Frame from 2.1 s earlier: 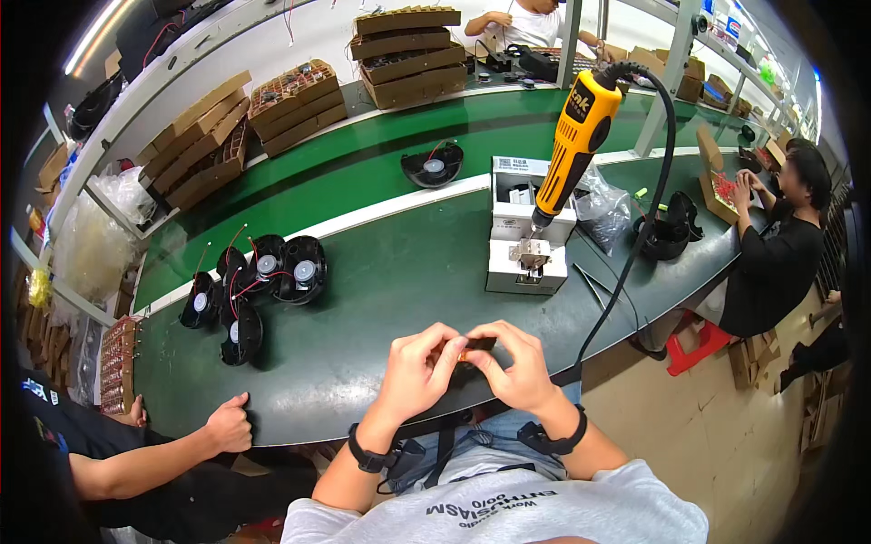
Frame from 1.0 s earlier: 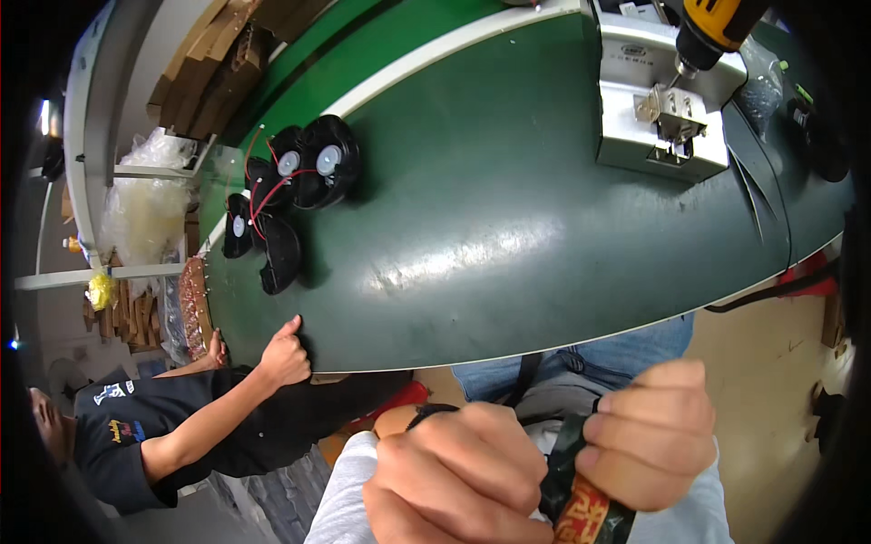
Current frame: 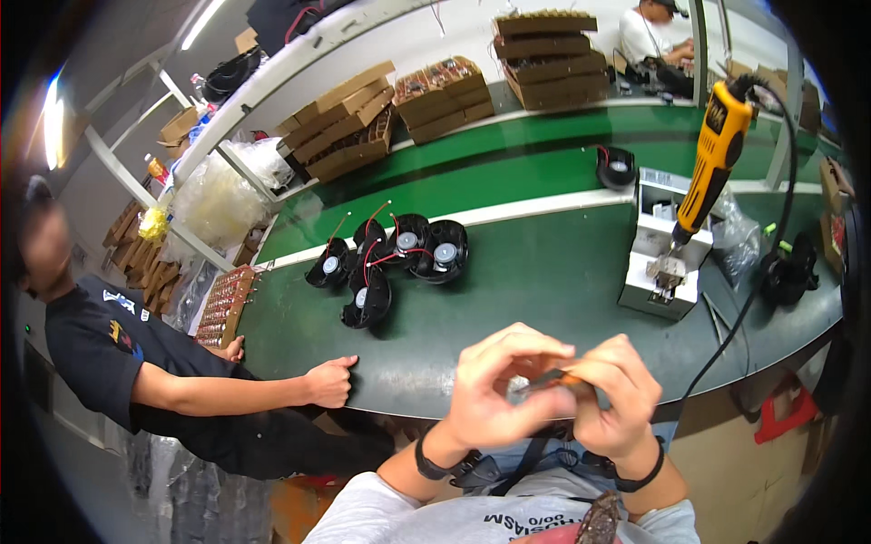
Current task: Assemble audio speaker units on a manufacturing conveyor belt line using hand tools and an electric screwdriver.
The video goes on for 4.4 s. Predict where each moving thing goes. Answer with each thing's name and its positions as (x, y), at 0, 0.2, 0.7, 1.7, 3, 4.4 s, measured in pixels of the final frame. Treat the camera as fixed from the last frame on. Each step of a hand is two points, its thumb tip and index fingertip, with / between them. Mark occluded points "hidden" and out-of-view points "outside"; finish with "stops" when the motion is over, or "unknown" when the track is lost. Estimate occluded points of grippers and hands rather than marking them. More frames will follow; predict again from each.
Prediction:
dark snack packet: (551, 379) (491, 264) outside outside hidden hidden
black speaker housing: (441, 252) (441, 252) (441, 252) (441, 252) (532, 288) (613, 347)
silver speaker driver with wires: (445, 254) (445, 254) (445, 254) (445, 254) (523, 295) (612, 345)
left hand: (574, 394)/(563, 344) (494, 274)/(477, 272) outside outside (516, 326)/(528, 261) (597, 368)/(596, 302)
right hand: (564, 376)/(564, 363) (557, 354)/(567, 320) (575, 374)/(576, 366) (577, 370)/(578, 368) (602, 353)/(601, 337) (607, 352)/(621, 331)

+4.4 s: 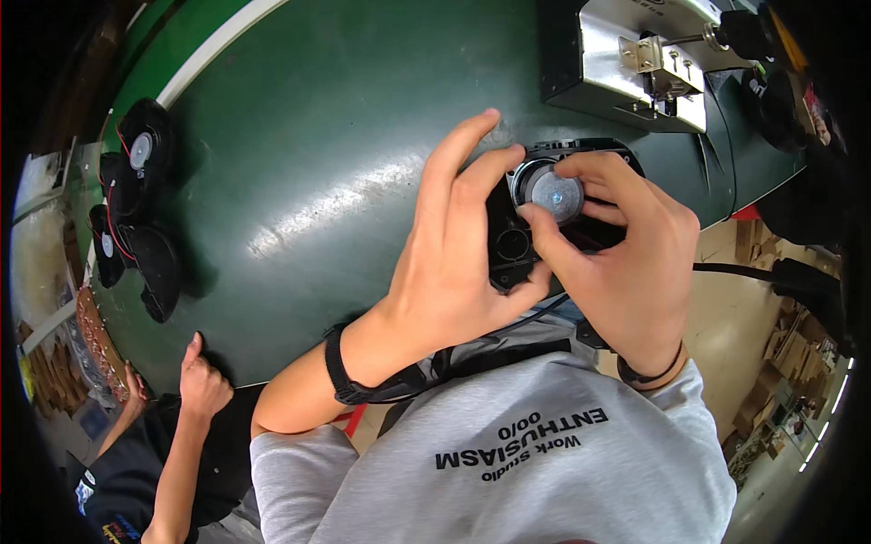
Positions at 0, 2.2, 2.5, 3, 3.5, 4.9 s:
black speaker housing: (561, 211) (560, 209) (548, 186) (550, 190) (537, 196) (557, 195)
left hand: (531, 238)/(518, 135) (523, 251)/(546, 204) (528, 259)/(550, 216) (529, 261)/(551, 224) (518, 251)/(532, 202) (553, 248)/(537, 196)

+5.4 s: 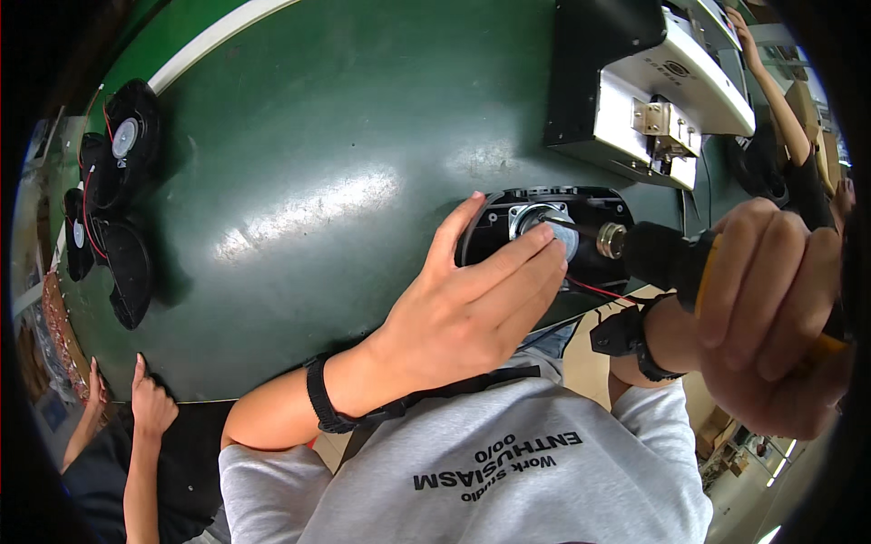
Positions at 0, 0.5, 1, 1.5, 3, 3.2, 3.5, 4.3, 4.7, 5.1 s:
yellow electric screwdriver: (742, 283) (677, 239) (668, 247) (754, 250) hidden hidden hidden hidden hidden (781, 136)
black speaker housing: (547, 242) (554, 242) (550, 239) (559, 251) (506, 238) (505, 239) (510, 227) (500, 235) (509, 232) (495, 237)
silver speaker driver with wires: (547, 234) (554, 234) (550, 232) (554, 237) (504, 230) (502, 234) (510, 226) (496, 230) (505, 224) (494, 232)
left hand: (528, 298)/(544, 273) (532, 304)/(546, 278) (528, 313)/(544, 277) (526, 295)/(554, 271) (480, 278)/(507, 247) (476, 282)/(502, 251) (480, 279)/(525, 231) (468, 277)/(524, 246) (470, 275)/(531, 241) (461, 281)/(525, 243)
right hand: (813, 404)/(768, 355) (796, 357)/(822, 212) (789, 307)/(785, 215) unknown

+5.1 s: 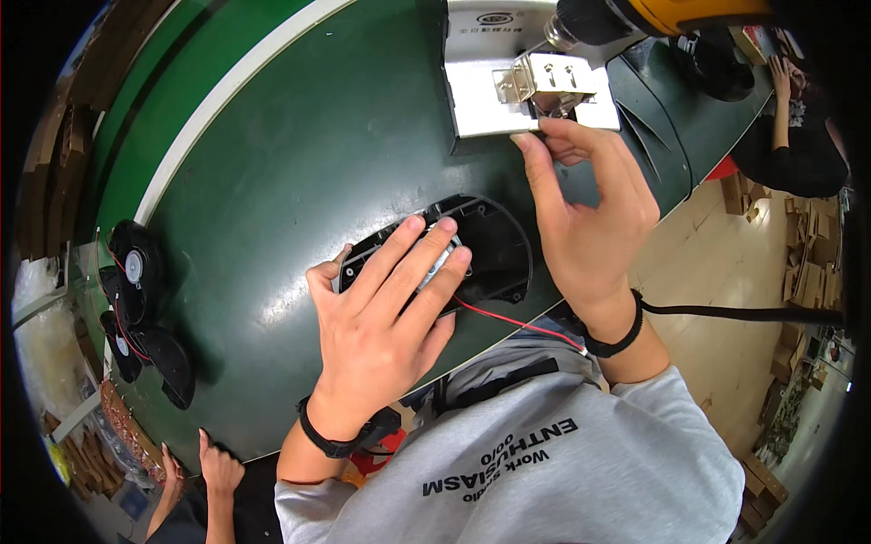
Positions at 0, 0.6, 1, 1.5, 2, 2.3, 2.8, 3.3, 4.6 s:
yellow electric screwdriver: (680, 11) (680, 11) (680, 11) (680, 11) (620, 0) (781, 91) (752, 59) (759, 72) (752, 84)
left hand: (423, 306)/(460, 256) (439, 299)/(453, 279) (441, 298)/(449, 284) stops

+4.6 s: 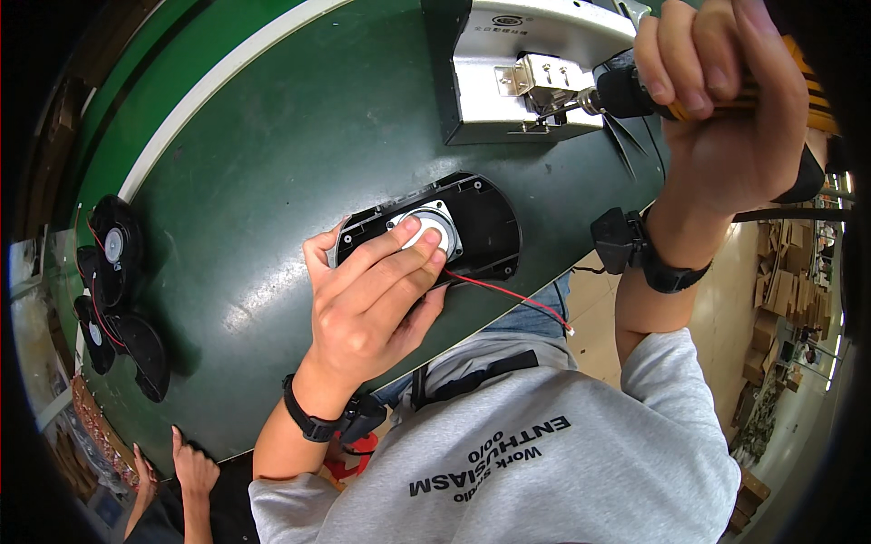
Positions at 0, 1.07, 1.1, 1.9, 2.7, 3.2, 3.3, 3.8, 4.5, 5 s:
yellow electric screwdriver: (721, 87) (684, 232) (685, 231) (686, 222) (625, 263) (639, 263) (659, 254) (676, 300) (668, 305) (648, 275)
black speaker housing: (433, 233) (419, 259) (419, 259) (430, 262) (432, 241) (433, 240) (432, 240) (434, 260) (435, 261) (441, 253)
silver speaker driver with wires: (427, 233) (429, 240) (429, 239) (436, 244) (437, 235) (438, 235) (436, 235) (439, 244) stops
left hand: (426, 284)/(435, 266) (430, 258)/(435, 247) (430, 258)/(435, 247) (455, 289)/(453, 253) (454, 294)/(454, 262) (451, 293)/(453, 259) (451, 291)/(451, 258) (452, 275)/(455, 258) (451, 279)/(466, 252) (459, 299)/(457, 269)

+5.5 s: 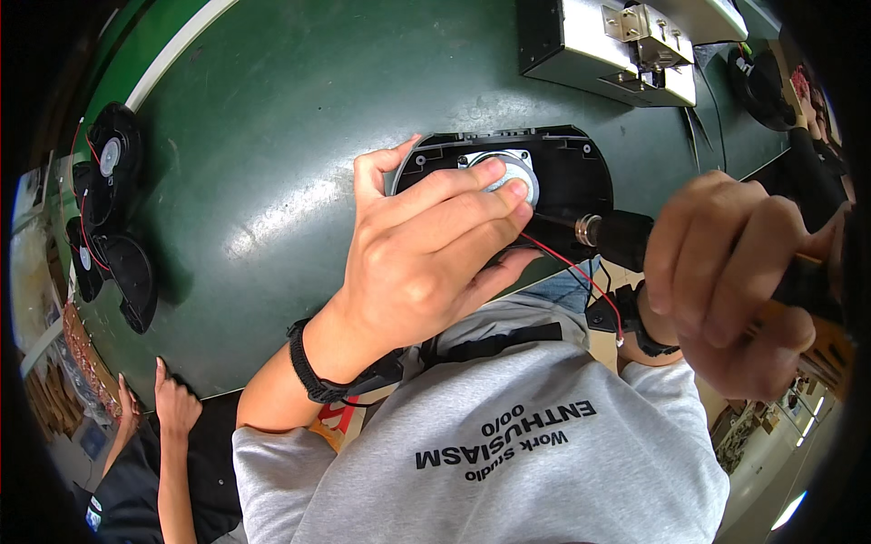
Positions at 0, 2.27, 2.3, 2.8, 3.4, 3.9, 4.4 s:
black speaker housing: (506, 190) outside outside hidden hidden hidden hidden
black speaker housing: (116, 154) (258, 92) (284, 91) (475, 220) (525, 202) (502, 205) (511, 221)
silver speaker driver with wires: (110, 156) (238, 129) (266, 131) (465, 238) (513, 196) (534, 177) (616, 239)
left hand: (506, 250)/(511, 217) (288, 37)/(216, 50) (334, 28)/(249, 39) (465, 280)/(459, 126) (493, 227)/(500, 136) (504, 273)/(474, 100) (415, 319)/(347, 139)

